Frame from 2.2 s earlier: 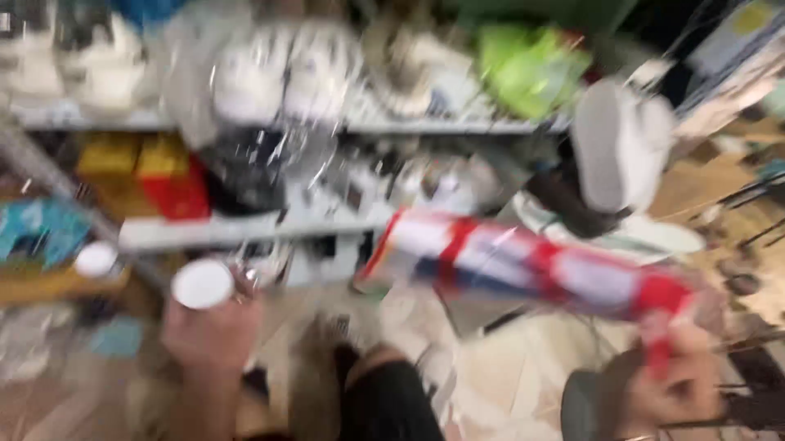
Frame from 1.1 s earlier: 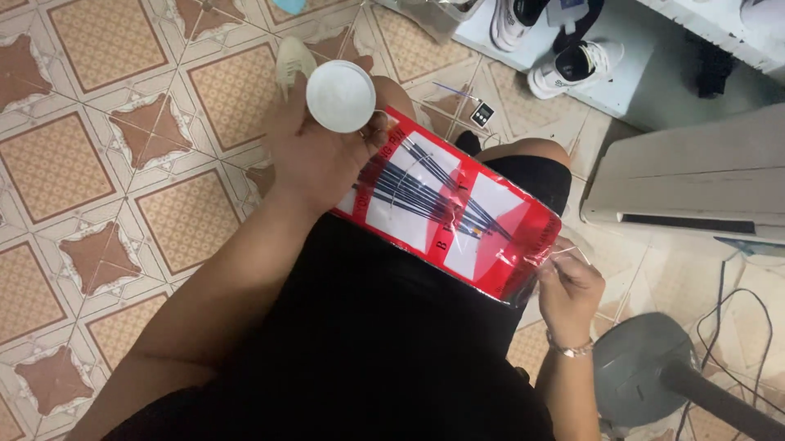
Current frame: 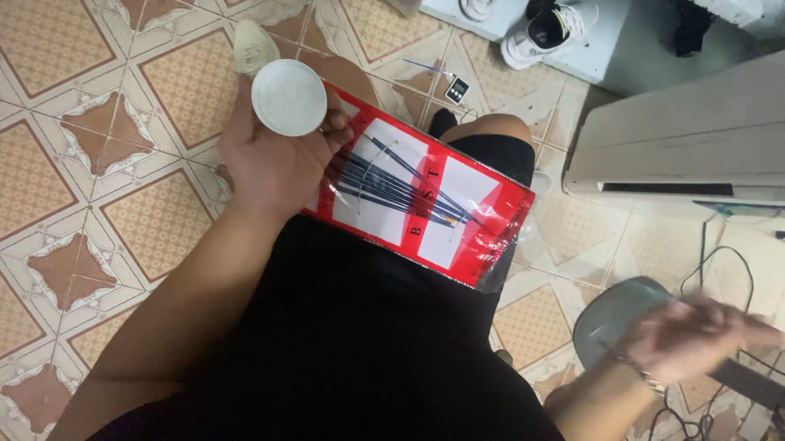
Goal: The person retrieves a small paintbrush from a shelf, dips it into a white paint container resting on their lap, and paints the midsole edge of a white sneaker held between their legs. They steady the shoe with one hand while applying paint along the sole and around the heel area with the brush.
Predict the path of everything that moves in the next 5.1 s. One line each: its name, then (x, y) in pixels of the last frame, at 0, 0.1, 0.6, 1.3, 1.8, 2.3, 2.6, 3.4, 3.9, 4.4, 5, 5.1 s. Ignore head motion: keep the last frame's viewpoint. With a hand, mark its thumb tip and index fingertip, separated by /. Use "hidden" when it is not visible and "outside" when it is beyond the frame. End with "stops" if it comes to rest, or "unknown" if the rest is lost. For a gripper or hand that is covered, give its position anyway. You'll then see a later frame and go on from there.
white round paint lid: (290, 98) (291, 95) (276, 109) (396, 76) (575, 14) outside outside outside outside outside stops
red plastic pack of paintbrushes: (415, 190) (416, 187) (434, 195) outside stops
thin blue paintbrush: hidden (657, 318) (630, 302) (592, 279) (657, 318) (762, 94) outside (656, 19) (662, 9) (662, 5) (663, 12) (643, 5)
left hand: (244, 77)/(318, 87) (247, 80)/(318, 88) (225, 87)/(297, 82) (359, 31)/(435, 42) outside outside outside outside outside outside stops
right hand: (766, 336)/(752, 314) (783, 332)/(767, 331) (515, 217)/(518, 233) (692, 268)/(678, 265) (712, 301)/(656, 278) (780, 42)/(779, 51) outside outside/(611, 6) outside/(611, 5) outside/(607, 2) outside outside/(599, 1)

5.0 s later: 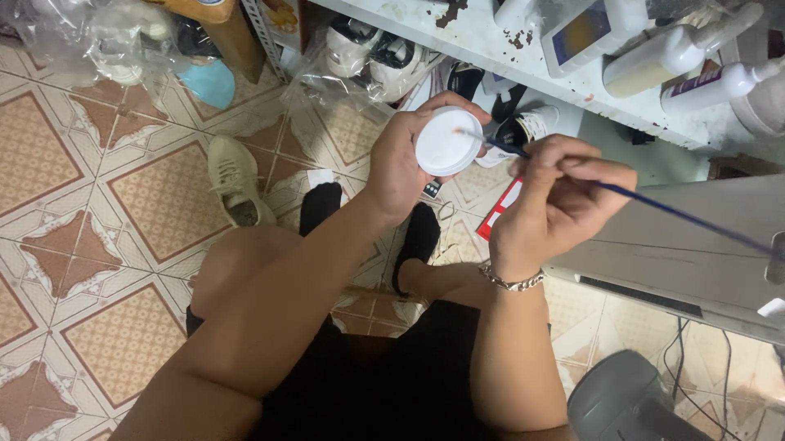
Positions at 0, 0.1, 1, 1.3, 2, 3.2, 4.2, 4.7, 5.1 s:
thin blue paintbrush: (610, 187) (592, 178) (607, 185) (610, 191) (611, 177) (599, 181) (600, 192) (605, 198) (599, 188)
right hand: (542, 147)/(566, 169) (526, 149)/(554, 169) (539, 149)/(569, 168) (535, 149)/(563, 170) (532, 147)/(559, 167) (517, 153)/(546, 172) (509, 156)/(536, 170) (516, 153)/(544, 174) (515, 157)/(542, 176)

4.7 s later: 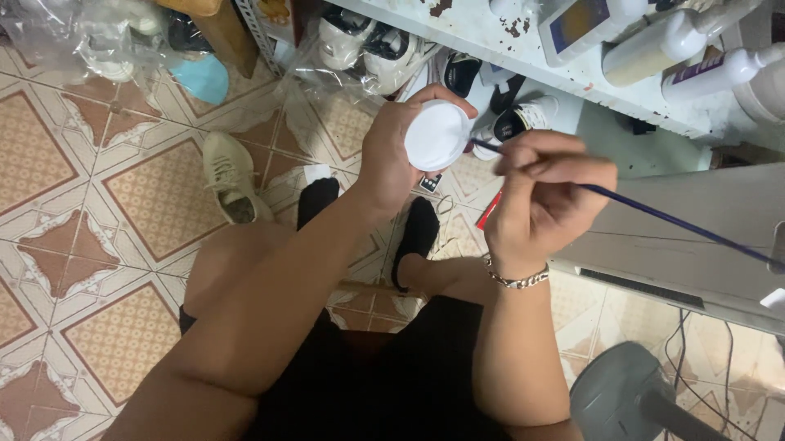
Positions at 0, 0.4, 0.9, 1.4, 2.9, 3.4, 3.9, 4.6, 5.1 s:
white round paint lid: (437, 135) (442, 141) (444, 144) (440, 144) (428, 132) (431, 130) (431, 131) (428, 134) (450, 124)
thin blue paintbrush: (607, 194) (601, 183) (598, 185) (607, 198) (596, 168) (608, 168) (614, 168) (614, 172) (508, 135)
left hand: (415, 102)/(468, 120) (418, 106)/(470, 121) (419, 111)/(475, 127) (415, 108)/(473, 126) (402, 97)/(460, 112) (399, 91)/(461, 106) (404, 94)/(462, 109) (405, 94)/(460, 107) (409, 89)/(466, 91)
right hand: (515, 148)/(543, 169) (513, 153)/(542, 171) (508, 157)/(540, 170) (515, 153)/(546, 176) (513, 145)/(542, 161) (545, 147)/(576, 161) (550, 144)/(579, 160) (566, 149)/(594, 160) (626, 172)/(614, 167)

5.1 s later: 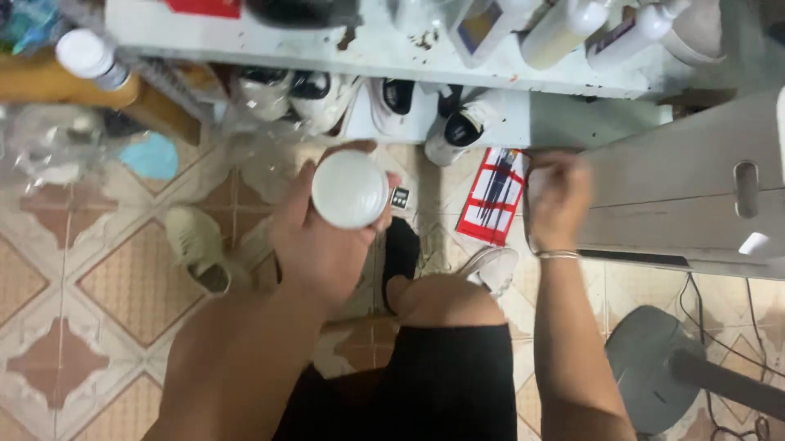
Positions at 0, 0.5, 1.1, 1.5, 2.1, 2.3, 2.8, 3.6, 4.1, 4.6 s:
white round paint lid: (350, 189) (391, 169) (409, 303) (287, 387) (236, 389) (232, 385) outside stops
thin blue paintbrush: (446, 152) (429, 139) (571, 233) (545, 315) outside outside outside outside outside outside
white sneaker with black lining and yellow tongue label: (461, 129) (454, 131) (572, 221) (547, 282) outside outside outside outside outside outside
left hand: (302, 164)/(361, 150) (356, 146)/(400, 147) (375, 273)/(412, 280) (245, 378)/(279, 358) (185, 395)/(221, 385) (176, 404)/(215, 380) outside outside/(207, 429) outside outside
right hand: (561, 165)/(548, 163) (430, 158)/(435, 149) (534, 246)/(554, 237) (518, 341)/(553, 326) outside outside outside outside outside outside

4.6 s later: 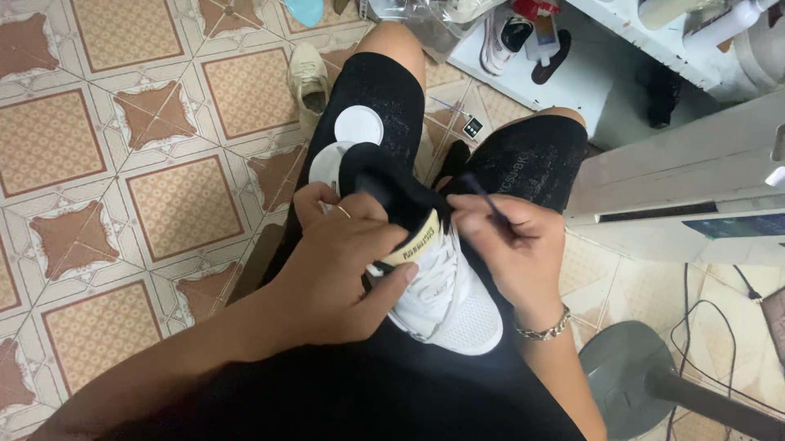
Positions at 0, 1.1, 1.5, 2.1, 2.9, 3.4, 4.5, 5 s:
thin blue paintbrush: (491, 206) (596, 251) (587, 285) (616, 257) (589, 309) hidden (583, 248) (556, 243)
white sneaker with black lining and yellow tongue label: (415, 247) (502, 252) (503, 252) (508, 244) (518, 256) (514, 256) (501, 248) (499, 249)
left hand: (409, 274)/(402, 255) (514, 218)/(500, 238) (522, 260)/(499, 268) (467, 238)/(453, 242) (515, 226)/(547, 218) (513, 233)/(538, 226) (490, 247)/(481, 246) (485, 269)/(478, 260)
right hand: (467, 210)/(461, 200) (562, 246)/(560, 249) (563, 259)/(565, 261) (577, 255)/(582, 254) (550, 312)/(560, 305) (560, 373)/(586, 375) (555, 258)/(549, 252) (526, 256)/(536, 253)

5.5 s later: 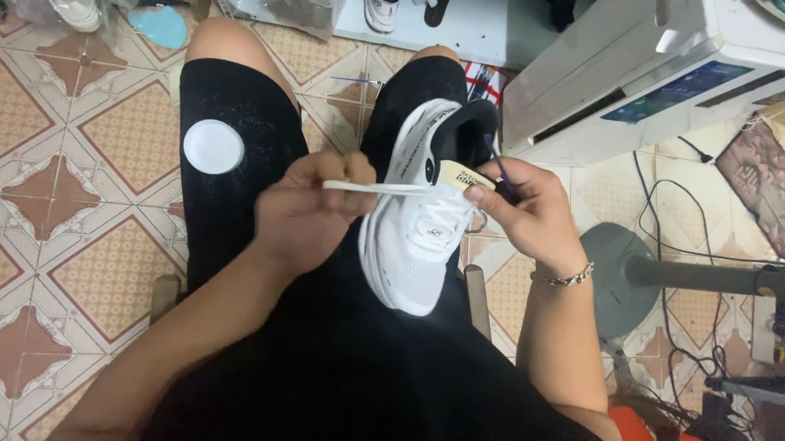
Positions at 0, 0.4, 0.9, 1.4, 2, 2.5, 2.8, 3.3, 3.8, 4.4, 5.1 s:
thin blue paintbrush: (503, 175) (525, 175) (481, 169) (583, 178) (588, 221) (533, 244) (515, 270) (508, 276) (517, 276) (518, 282) (519, 282)
white sneaker with black lining and yellow tongue label: (429, 208) (460, 195) (434, 209) (433, 203) (391, 247) (363, 251) (352, 245) stops
left hand: (344, 190)/(366, 192) (324, 233)/(333, 238) (446, 198)/(440, 172) (449, 194)/(440, 175) (386, 228)/(390, 208) (376, 248)/(375, 206) (376, 253)/(374, 213) (378, 260)/(374, 215) (379, 260)/(372, 218) (383, 262)/(374, 220) (381, 263)/(373, 224)
right hand: (470, 194)/(474, 187) (488, 188)/(493, 177) (456, 188)/(465, 173) (547, 176)/(549, 179) (670, 256)/(619, 223) (523, 228)/(529, 244) (478, 243)/(507, 251) (458, 250)/(490, 255) (464, 247)/(497, 254) (460, 254)/(494, 259) (466, 253)/(499, 260)

